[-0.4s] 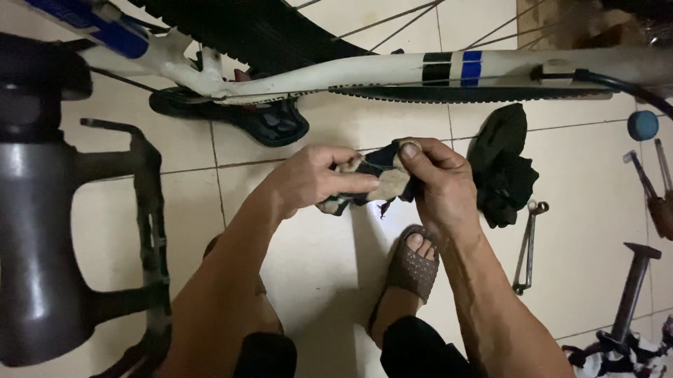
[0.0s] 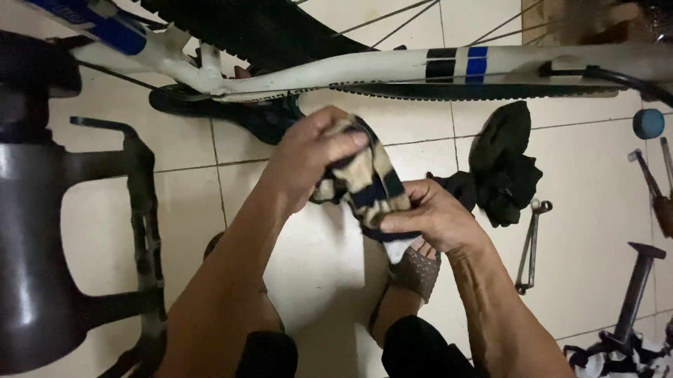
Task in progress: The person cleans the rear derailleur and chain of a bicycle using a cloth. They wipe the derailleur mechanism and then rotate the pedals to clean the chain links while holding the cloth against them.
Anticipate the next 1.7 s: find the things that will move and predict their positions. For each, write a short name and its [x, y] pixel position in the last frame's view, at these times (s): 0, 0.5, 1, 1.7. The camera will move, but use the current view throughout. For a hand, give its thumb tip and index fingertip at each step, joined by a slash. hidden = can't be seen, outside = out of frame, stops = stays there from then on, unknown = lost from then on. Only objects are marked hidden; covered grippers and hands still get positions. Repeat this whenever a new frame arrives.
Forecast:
navy and beige striped cloth: [365, 181] [370, 170] [383, 157] [374, 87]
left hand: [367, 139]/[359, 131] [346, 130]/[343, 114] [380, 165]/[374, 157] [326, 44]/[285, 13]
right hand: [382, 225]/[384, 207] [401, 180]/[399, 164] [378, 182]/[382, 144] [363, 107]/[369, 100]

